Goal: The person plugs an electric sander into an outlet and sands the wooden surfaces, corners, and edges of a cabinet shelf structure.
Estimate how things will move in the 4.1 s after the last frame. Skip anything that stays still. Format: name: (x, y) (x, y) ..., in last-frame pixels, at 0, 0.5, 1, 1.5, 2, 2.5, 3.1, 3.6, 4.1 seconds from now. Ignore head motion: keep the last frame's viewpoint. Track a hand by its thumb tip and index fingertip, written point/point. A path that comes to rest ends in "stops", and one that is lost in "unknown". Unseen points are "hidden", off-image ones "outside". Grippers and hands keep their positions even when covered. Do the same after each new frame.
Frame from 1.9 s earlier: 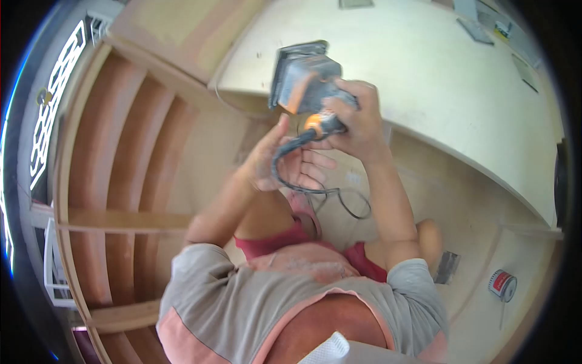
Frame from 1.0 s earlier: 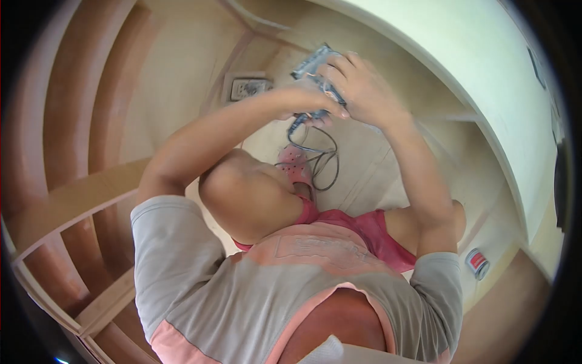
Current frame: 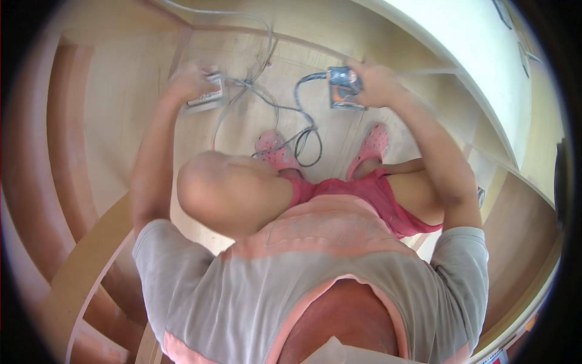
gray and orange corded sander: (344, 87) (411, 108) (426, 124) (425, 120) (320, 91) (157, 105) (107, 133) (92, 131) (150, 63)
white outlet box: (204, 94) (212, 92) (329, 117) (347, 107) (347, 107) (348, 104) (389, 114) stops
left hand: (218, 89)/(209, 68) (196, 103)/(193, 101) (320, 105)/(320, 95) (355, 127)/(356, 129) (320, 110)/(314, 109) (152, 133)/(151, 136) (109, 157)/(112, 161) (91, 162)/(91, 165) (178, 69)/(171, 84)
right hand: (355, 95)/(346, 64) (426, 121)/(420, 90) (437, 137)/(437, 111) (435, 134)/(440, 108) (341, 98)/(323, 78) (361, 94)/(361, 80) (424, 79)/(420, 80) (478, 101)/(477, 72) (493, 78)/(487, 53)

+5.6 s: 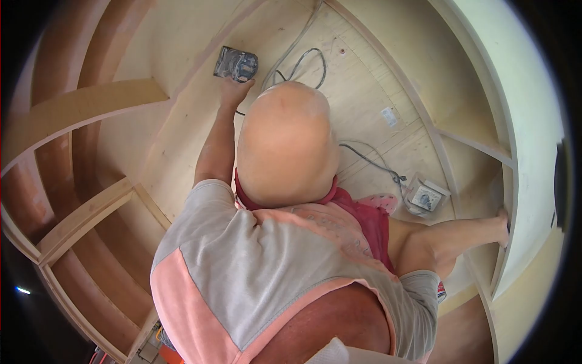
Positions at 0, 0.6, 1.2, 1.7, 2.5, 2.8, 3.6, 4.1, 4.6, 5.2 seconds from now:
gray and orange corded sander: (236, 65) (220, 51) (220, 49) (232, 41) hidden hidden (229, 82) (229, 82) (216, 93) (266, 79)
white outlet box: (426, 197) (426, 197) (426, 197) (426, 197) (426, 197) (426, 197) (426, 185) stops
left hand: (252, 82)/(237, 81) (234, 68)/(214, 46) (227, 71)/(233, 43) (238, 57)/(239, 30) (237, 36)/(229, 19) (419, 162)/(413, 142) (421, 181)/(411, 176) (353, 55)/(340, 42) (202, 79)/(190, 88) (245, 74)/(231, 54)

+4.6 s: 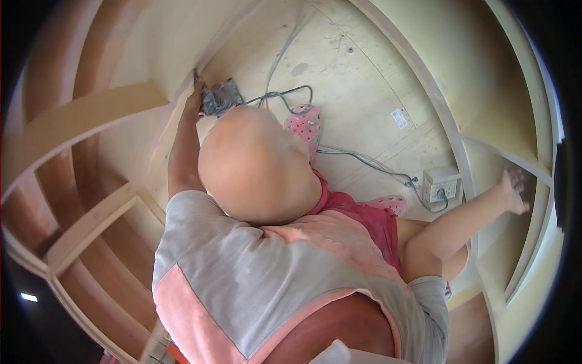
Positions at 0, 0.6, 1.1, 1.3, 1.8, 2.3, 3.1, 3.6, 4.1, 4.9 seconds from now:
gray and orange corded sander: (219, 97) (271, 84) (380, 75) (393, 68) (362, 65) (370, 85) (366, 87) (365, 91) (392, 121) (409, 123)
white extension cable: (272, 73) (272, 73) (272, 73) (272, 73) (282, 52) (259, 34) (317, 17) (315, 128) stops
left hand: (202, 85)/(192, 94) (247, 79)/(231, 57) (373, 92)/(411, 59) (394, 89)/(425, 57) (287, 66)/(275, 49) (253, 21)/(254, 10) unknown
right hand: (528, 206)/(524, 185) (338, 64)/(344, 47) (378, 81)/(392, 62) (384, 89)/(395, 84) (369, 79)/(394, 75) (371, 93)/(396, 84) (368, 101)/(387, 79) (372, 97)/(386, 81) (385, 126)/(418, 143) (407, 141)/(433, 158)

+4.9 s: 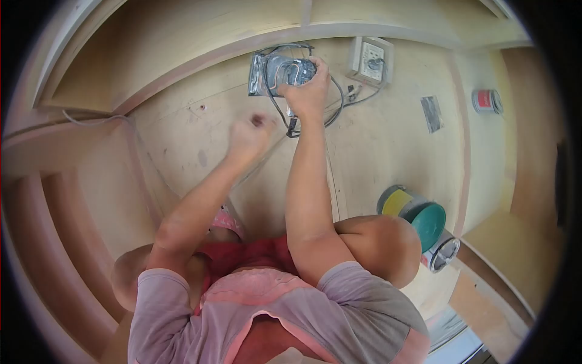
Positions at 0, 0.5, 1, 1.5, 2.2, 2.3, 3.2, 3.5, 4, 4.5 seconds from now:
gray and orange corded sander: (280, 74) (269, 105) (273, 124) (350, 73) (277, 48) (301, 45) (311, 43) (287, 48) (335, 43) (301, 55)
left hand: (277, 120)/(264, 111) (270, 78)/(252, 87) (306, 62)/(310, 47) (166, 153)/(169, 149) (172, 239)/(155, 228) (170, 235)/(158, 224) (175, 241)/(167, 217) (174, 240)/(169, 212) (177, 247)/(171, 218) (179, 244)/(170, 218)
right hand: (281, 88)/(315, 60) (282, 120)/(281, 77) (292, 135)/(277, 94) (345, 96)/(379, 72) (264, 59)/(301, 66) (297, 49)/(324, 64) (308, 48)/(330, 59) (279, 57)/(310, 61) (338, 42)/(356, 61) (299, 56)/(325, 72)

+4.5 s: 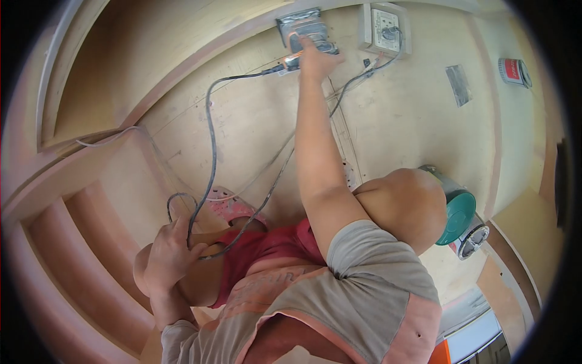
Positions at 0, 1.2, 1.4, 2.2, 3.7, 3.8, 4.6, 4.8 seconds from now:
gray and orange corded sander: (306, 35) (301, 24) (293, 28) (247, 47) (230, 54) (248, 45) (183, 84) (199, 73)
left hand: (202, 250)/(191, 227) (206, 257)/(195, 229) (204, 254)/(194, 227) (194, 247)/(184, 225) (198, 266)/(187, 235) (199, 264)/(185, 237) (186, 270)/(174, 244) (182, 266)/(169, 239)
right hand: (303, 37)/(336, 49) (290, 41)/(326, 30) (286, 45)/(318, 32) (238, 60)/(279, 57) (220, 72)/(262, 62) (239, 59)/(283, 57) (172, 112)/(210, 86) (190, 96)/(232, 75)

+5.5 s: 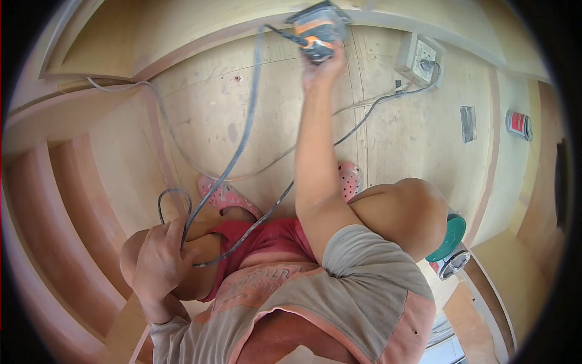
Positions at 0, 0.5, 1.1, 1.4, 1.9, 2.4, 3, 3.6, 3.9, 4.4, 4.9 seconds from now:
gray and orange corded sander: (318, 31) (330, 36) (293, 35) (307, 37) (294, 39) (338, 29) (312, 28) (295, 28) (286, 35) (339, 25) (343, 30)
left hand: (191, 254)/(182, 220) (204, 249)/(198, 215) (205, 255)/(202, 220) (206, 251)/(195, 219) (208, 245)/(200, 209) (208, 257)/(198, 223) (204, 255)/(198, 223) (208, 253)/(197, 221) (209, 250)/(197, 214) (218, 242)/(211, 205) (228, 239)/(218, 210)
right hand: (342, 43)/(328, 35) (359, 53)/(336, 43) (304, 43)/(306, 50) (303, 48)/(322, 52) (285, 50)/(314, 54) (339, 30)/(360, 45) (298, 39)/(332, 44) (278, 43)/(315, 43) (272, 52)/(304, 49) (325, 40)/(359, 40) (334, 45)/(365, 46)

